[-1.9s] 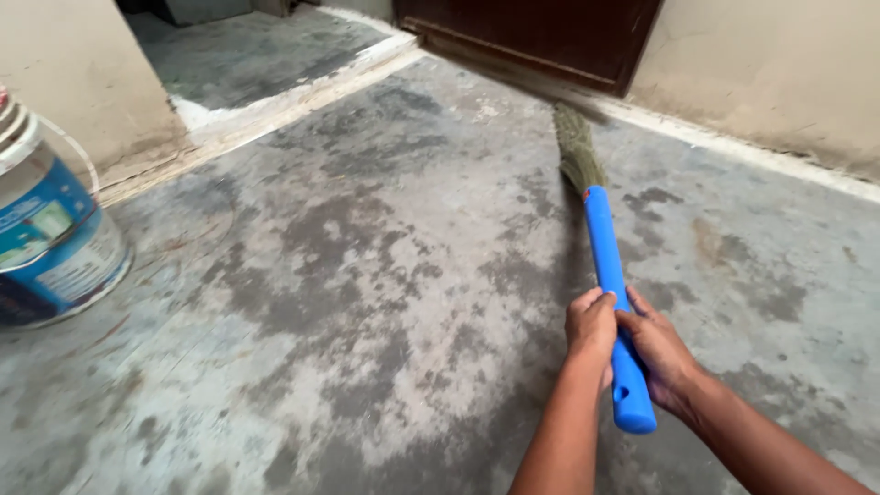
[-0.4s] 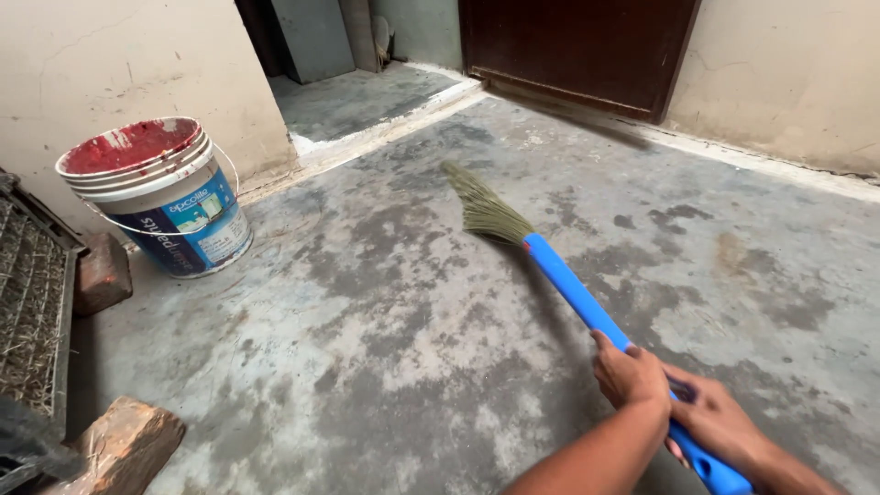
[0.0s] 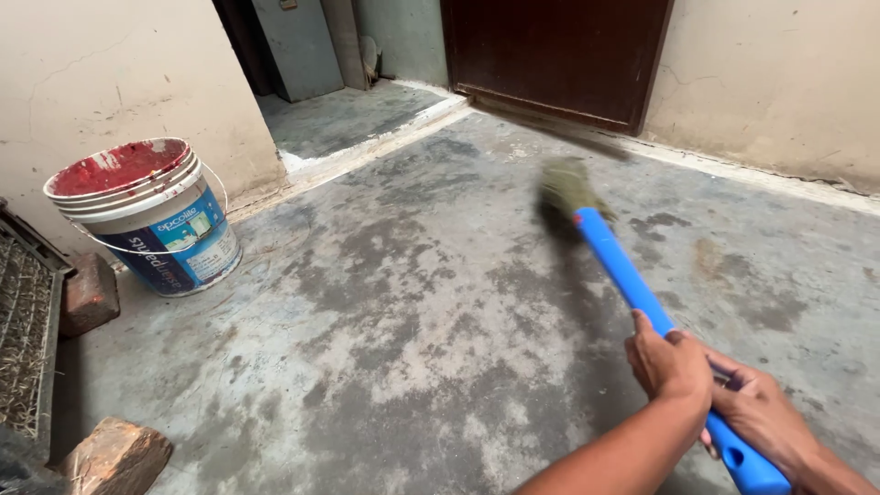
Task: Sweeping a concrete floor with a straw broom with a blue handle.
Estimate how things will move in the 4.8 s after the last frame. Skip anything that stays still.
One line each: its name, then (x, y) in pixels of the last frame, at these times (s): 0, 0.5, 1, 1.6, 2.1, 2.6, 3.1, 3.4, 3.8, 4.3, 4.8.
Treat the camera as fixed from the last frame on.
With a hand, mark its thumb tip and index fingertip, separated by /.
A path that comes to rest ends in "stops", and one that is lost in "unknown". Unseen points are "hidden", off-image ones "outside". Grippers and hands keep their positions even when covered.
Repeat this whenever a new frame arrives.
straw broom with blue handle: (606, 245) (650, 264) (590, 285) (590, 300) (639, 251) (697, 264) (594, 254) (676, 253) (616, 244) (725, 264) (681, 265)
left hand: (674, 334)/(635, 311) (702, 346)/(669, 321) (675, 376)/(626, 356) (713, 400)/(648, 373) (744, 359)/(688, 331) (763, 361)/(728, 335) (638, 319)/(619, 307) (709, 322)/(692, 312) (675, 323)/(644, 305) (740, 326)/(730, 309) (738, 353)/(716, 329)
right hand: (685, 372)/(674, 346) (714, 376)/(703, 353) (705, 425)/(691, 397) (752, 445)/(736, 422) (761, 396)/(746, 364) (777, 403)/(766, 371) (645, 346)/(635, 329) (697, 348)/(701, 323) (670, 355)/(674, 325) (728, 349)/(747, 326) (727, 392)/(741, 352)

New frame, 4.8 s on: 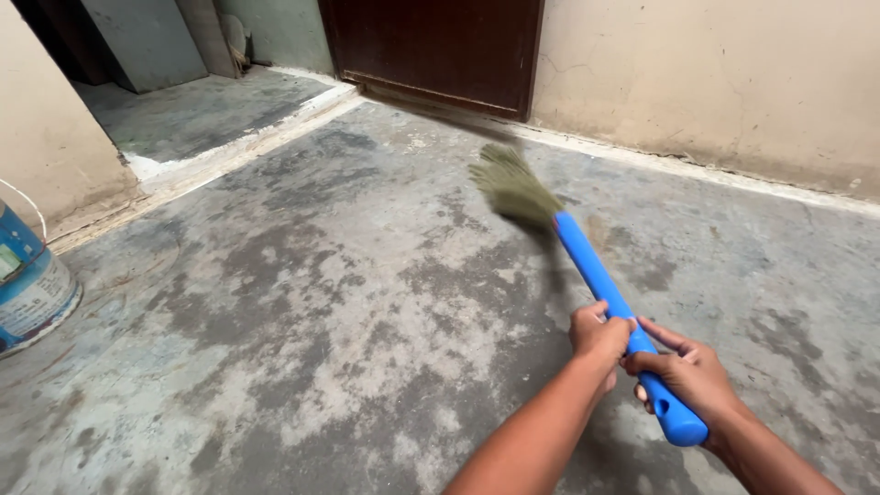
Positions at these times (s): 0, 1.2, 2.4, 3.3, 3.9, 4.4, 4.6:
straw broom with blue handle: (579, 246) (647, 253) (819, 286) outside outside outside outside
left hand: (633, 319)/(613, 299) (675, 297)/(677, 301) (722, 399)/(727, 372) (763, 403)/(769, 389) (758, 405)/(760, 392) (820, 396)/(820, 385) (842, 409)/(846, 405)
right hand: (631, 359)/(636, 318) (682, 306)/(672, 309) (719, 350)/(747, 340) (770, 378)/(799, 381) (769, 384)/(791, 383) (845, 384)/(863, 378) (877, 410)/outside

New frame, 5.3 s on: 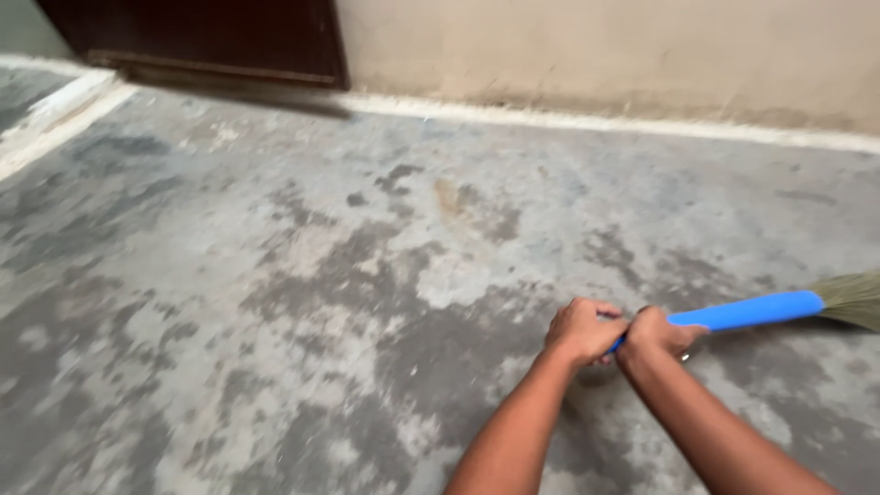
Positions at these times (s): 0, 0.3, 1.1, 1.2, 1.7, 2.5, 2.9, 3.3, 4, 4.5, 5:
straw broom with blue handle: (780, 307) (778, 304) (737, 259) (786, 273) (722, 274) (664, 223) (715, 259) (666, 226) (634, 211) (639, 199) (683, 201)
left hand: (629, 324)/(625, 316) (625, 310)/(627, 311) (605, 306)/(603, 304) (619, 310)/(619, 312) (600, 320)/(598, 323) (621, 315)/(618, 315) (631, 314)/(628, 321) (616, 301)/(618, 306) (574, 286)/(564, 265) (562, 261)/(555, 264) (592, 233)/(583, 227)
right hand: (653, 318)/(705, 329) (669, 312)/(713, 318) (625, 289)/(682, 288) (643, 293)/(710, 301) (610, 309)/(675, 306) (618, 296)/(646, 281) (643, 298)/(665, 293) (622, 273)/(628, 275) (579, 247)/(581, 261) (568, 243)/(577, 245) (618, 223)/(645, 223)

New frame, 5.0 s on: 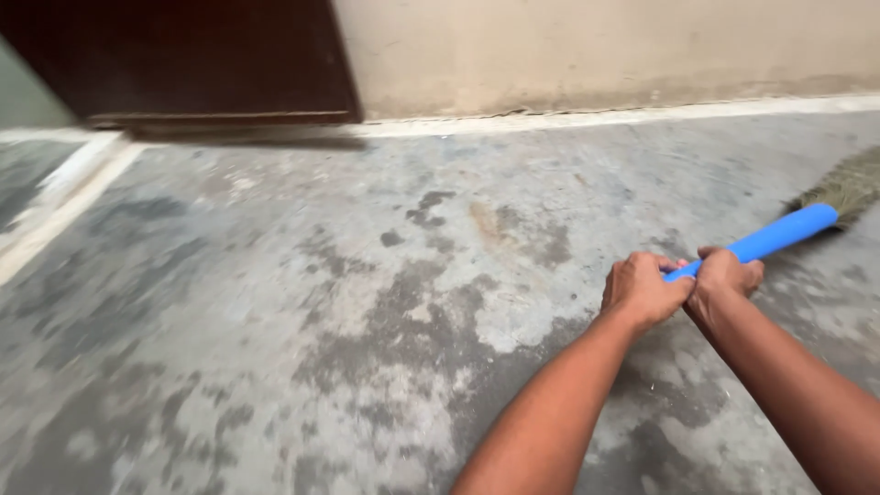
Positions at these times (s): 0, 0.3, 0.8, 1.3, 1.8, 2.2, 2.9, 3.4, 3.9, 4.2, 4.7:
straw broom with blue handle: (796, 228) (853, 279) (826, 328) (848, 331) (879, 342) (833, 351) (764, 359) (678, 371) (683, 391) (685, 394) (703, 400)
left hand: (692, 280)/(674, 269) (676, 287)/(670, 278) (670, 326)/(657, 321) (695, 334)/(687, 328) (679, 352)/(678, 341) (667, 369)/(675, 355) (581, 343)/(596, 333) (535, 377)/(548, 361) (533, 401)/(560, 387) (537, 389)/(548, 386) (532, 414)/(542, 400)
right hand: (703, 253)/(735, 249) (733, 282)/(785, 292) (713, 320)/(723, 330) (718, 328)/(728, 333) (709, 337)/(773, 360) (705, 350)/(749, 361) (642, 340)/(707, 370) (605, 365)/(635, 381) (611, 383)/(623, 389) (604, 375)/(621, 387) (597, 389)/(637, 406)

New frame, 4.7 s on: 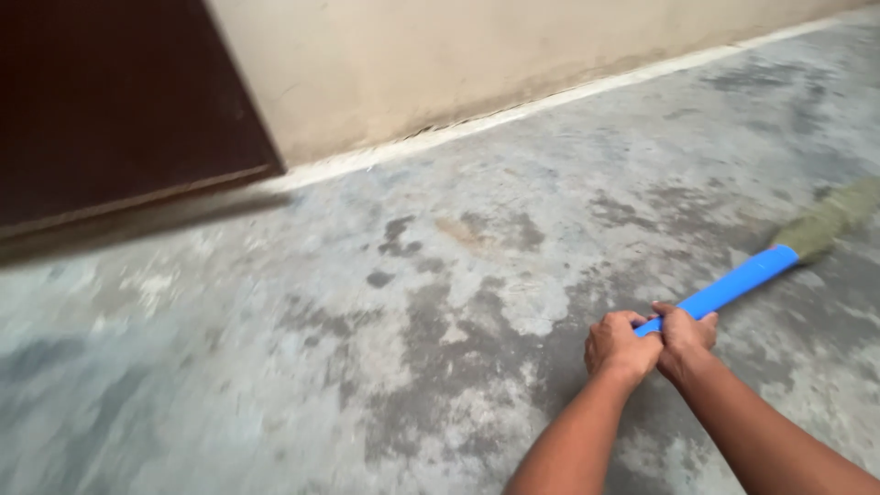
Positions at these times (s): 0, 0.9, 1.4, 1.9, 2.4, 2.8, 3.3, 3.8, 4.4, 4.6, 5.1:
straw broom with blue handle: (759, 269) (711, 268) (627, 278) (529, 193) (576, 249) (543, 196) (516, 197) (406, 194) (424, 193) (406, 219) (391, 204)
left hand: (650, 337)/(643, 325) (611, 336)/(614, 318) (512, 348)/(518, 335) (479, 307)/(480, 291) (486, 325)/(494, 322) (487, 288)/(481, 284) (480, 269)/(492, 280) (455, 262)/(449, 251) (475, 258)/(457, 245) (467, 271)/(448, 260) (475, 264)/(443, 253)
right hand: (653, 306)/(686, 305) (625, 313)/(651, 314) (540, 330)/(598, 327) (491, 283)/(534, 257) (516, 311)/(573, 301) (512, 284)/(566, 258) (499, 287)/(534, 259) (448, 305)/(460, 257) (492, 289)/(494, 256) (479, 301)/(480, 274) (496, 295)/(492, 268)

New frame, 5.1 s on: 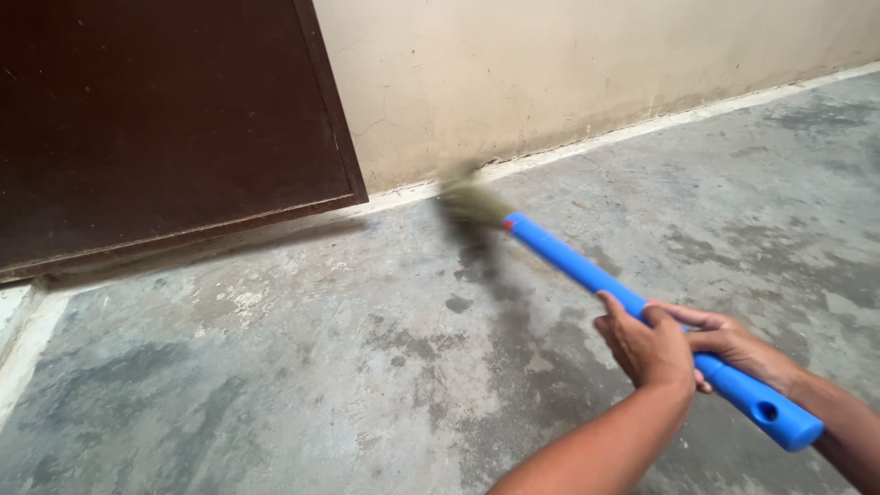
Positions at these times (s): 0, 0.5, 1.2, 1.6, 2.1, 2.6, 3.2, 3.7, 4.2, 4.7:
straw broom with blue handle: (543, 245) (632, 250) (662, 249) (658, 246) (702, 257) (636, 272) (681, 294) (681, 292) (691, 299) (695, 306)
left hand: (646, 304)/(597, 292) (719, 305)/(691, 297) (740, 312)/(716, 309) (700, 315)/(694, 306) (650, 365)/(636, 317) (609, 364)/(608, 346) (657, 360)/(659, 356) (685, 357)/(691, 358) (699, 377)/(698, 391) (649, 381)/(646, 408)
right hand: (665, 335)/(645, 308) (717, 328)/(698, 305) (731, 333)/(716, 312) (752, 315)/(718, 311) (651, 310)/(684, 293) (597, 323)/(620, 309) (653, 337)/(661, 335) (685, 349)/(692, 344) (681, 350)/(684, 347) (649, 349)/(663, 347)

